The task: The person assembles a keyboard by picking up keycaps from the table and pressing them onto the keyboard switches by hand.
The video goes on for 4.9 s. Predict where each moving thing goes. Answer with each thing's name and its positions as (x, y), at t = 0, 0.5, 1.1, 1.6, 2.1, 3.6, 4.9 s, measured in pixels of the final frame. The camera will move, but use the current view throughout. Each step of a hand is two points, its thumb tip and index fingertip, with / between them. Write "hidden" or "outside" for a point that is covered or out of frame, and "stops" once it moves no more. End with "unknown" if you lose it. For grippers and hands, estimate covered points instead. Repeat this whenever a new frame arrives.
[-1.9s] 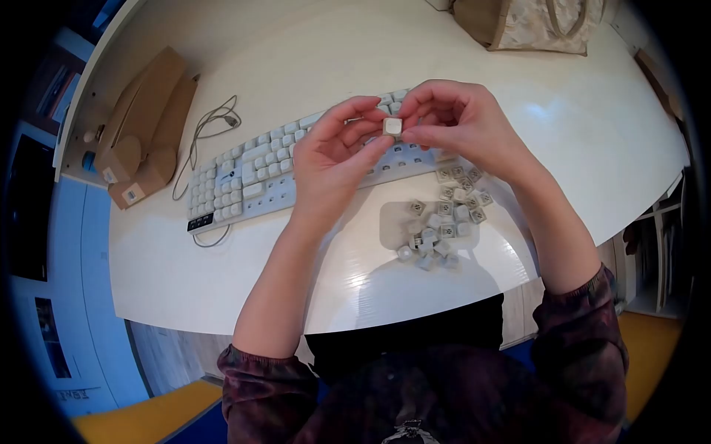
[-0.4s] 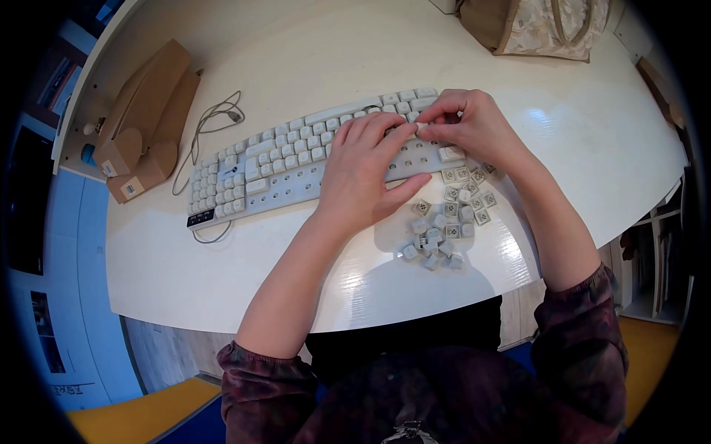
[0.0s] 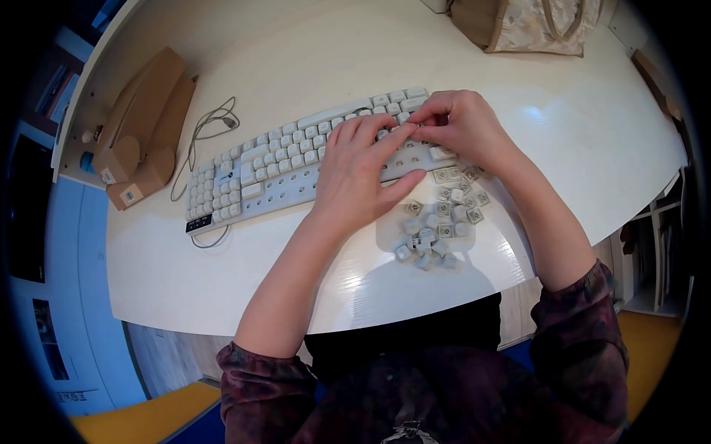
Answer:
white square keycap: hidden hidden hidden hidden (412, 165) (392, 121) (434, 133)
left hand: (413, 175)/(409, 127) (414, 171)/(410, 131) (435, 187)/(441, 175) (421, 183)/(423, 175) (410, 169)/(408, 159) (381, 135)/(375, 119) (426, 175)/(426, 134)
right hand: (419, 134)/(417, 123) (428, 130)/(423, 124) (427, 98)/(425, 93) (426, 101)/(423, 96) (425, 102)/(422, 98) (398, 135)/(396, 113) (448, 134)/(439, 122)

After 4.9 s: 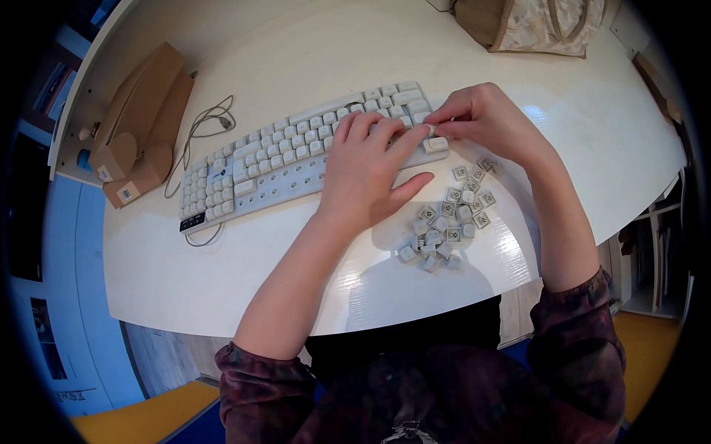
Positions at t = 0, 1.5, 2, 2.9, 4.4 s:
right hand: (444, 131)/(434, 119) (432, 122)/(451, 138) (426, 124)/(445, 139) (427, 125)/(451, 136) (429, 130)/(450, 139)

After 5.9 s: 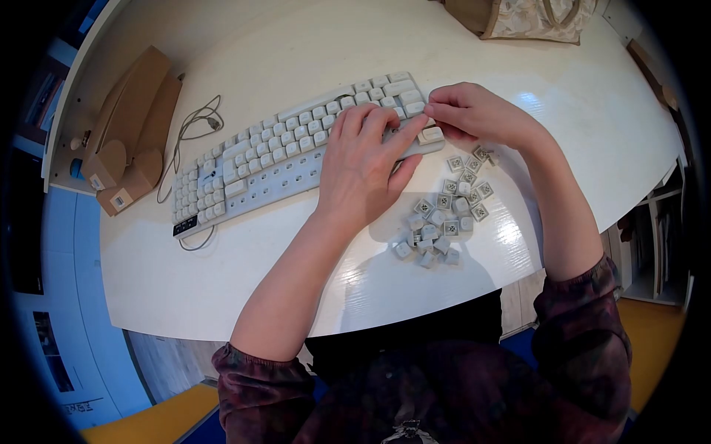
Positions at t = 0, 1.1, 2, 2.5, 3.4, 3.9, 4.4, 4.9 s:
left hand: (411, 158)/(420, 121) (409, 157)/(424, 121) (409, 158)/(424, 118) (409, 158)/(421, 118) (408, 158)/(423, 121) (407, 159)/(420, 124) (407, 159)/(419, 123) (435, 171)/(456, 156)
right hand: (424, 110)/(442, 128) (427, 111)/(443, 130) (428, 112)/(441, 122) (427, 111)/(440, 124) (424, 107)/(438, 122) (426, 109)/(438, 119) (426, 115)/(436, 114) (421, 98)/(436, 110)

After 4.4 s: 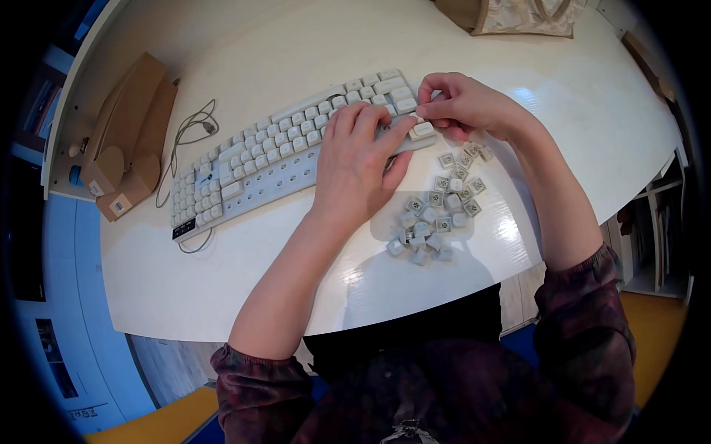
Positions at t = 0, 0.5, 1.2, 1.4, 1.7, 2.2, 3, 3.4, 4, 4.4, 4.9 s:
left hand: (400, 157)/(410, 121) (428, 168)/(448, 153) (376, 112)/(386, 113) (368, 108)/(386, 116) (366, 108)/(384, 121) (362, 108)/(387, 118) (360, 109)/(390, 114) (361, 110)/(387, 116) (369, 113)/(384, 107) (364, 112)/(385, 115) (364, 113)/(390, 114)
right hand: (417, 112)/(427, 112) (412, 96)/(427, 107) (397, 108)/(387, 99) (394, 121)/(380, 103) (390, 127)/(374, 105) (392, 131)/(379, 110) (393, 131)/(378, 112) (391, 130)/(378, 109) (393, 120)/(381, 101) (392, 123)/(379, 102) (393, 125)/(377, 108)

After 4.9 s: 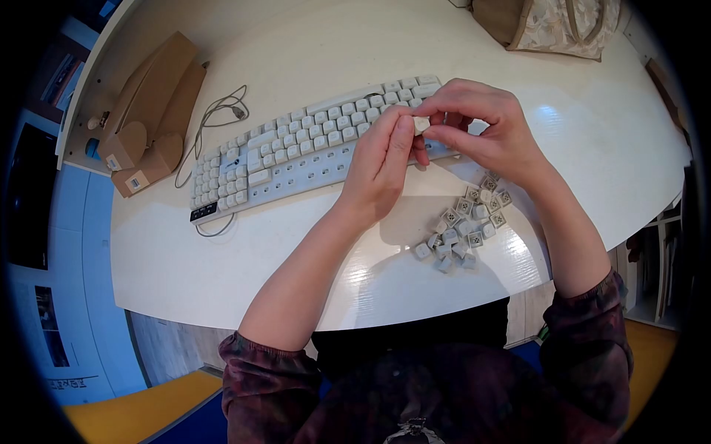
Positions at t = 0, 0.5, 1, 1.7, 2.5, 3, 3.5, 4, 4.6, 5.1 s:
white square keycap: (421, 124) (421, 126) (420, 127) (416, 137) (439, 122) stops
left hand: (407, 116)/(428, 120) (408, 116)/(429, 120) (406, 116)/(428, 122) (395, 109)/(424, 147) (414, 147)/(423, 118) (423, 158)/(432, 125) (427, 156)/(435, 128) (427, 157)/(435, 132) (455, 200)/(471, 192) (436, 140)/(436, 130)
right hand: (432, 131)/(420, 113) (433, 132)/(420, 115) (431, 138)/(418, 115) (428, 143)/(412, 122) (442, 128)/(444, 115) (442, 130)/(444, 119) (439, 116)/(446, 109) (438, 119)/(448, 113) (443, 99)/(451, 106) (446, 88)/(449, 93)

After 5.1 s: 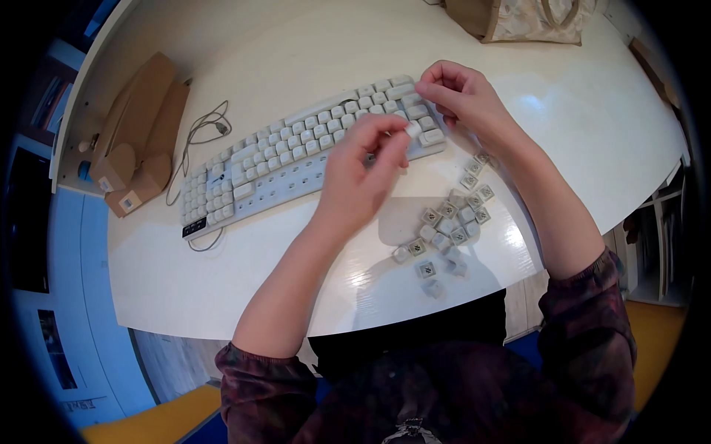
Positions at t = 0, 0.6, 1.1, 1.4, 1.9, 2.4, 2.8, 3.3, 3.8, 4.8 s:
white square keycap: (413, 130) (389, 115) (387, 117) (387, 117) (391, 114) (397, 129) stops
left hand: (407, 140)/(408, 130) (373, 116)/(390, 116) (379, 119)/(397, 121) (378, 121)/(397, 125) (378, 123)/(388, 119) (375, 147)/(389, 131) (377, 146)/(389, 130) (375, 146)/(390, 129) (378, 154)/(388, 134) (415, 215)/(428, 199)
right hand: (416, 87)/(420, 92) (399, 129)/(386, 104) (401, 127)/(385, 107) (401, 128)/(384, 107) (402, 125)/(392, 106) (402, 137)/(399, 122) (401, 136)/(397, 122) (401, 135)/(400, 123) (405, 107)/(403, 107) (416, 85)/(408, 91)

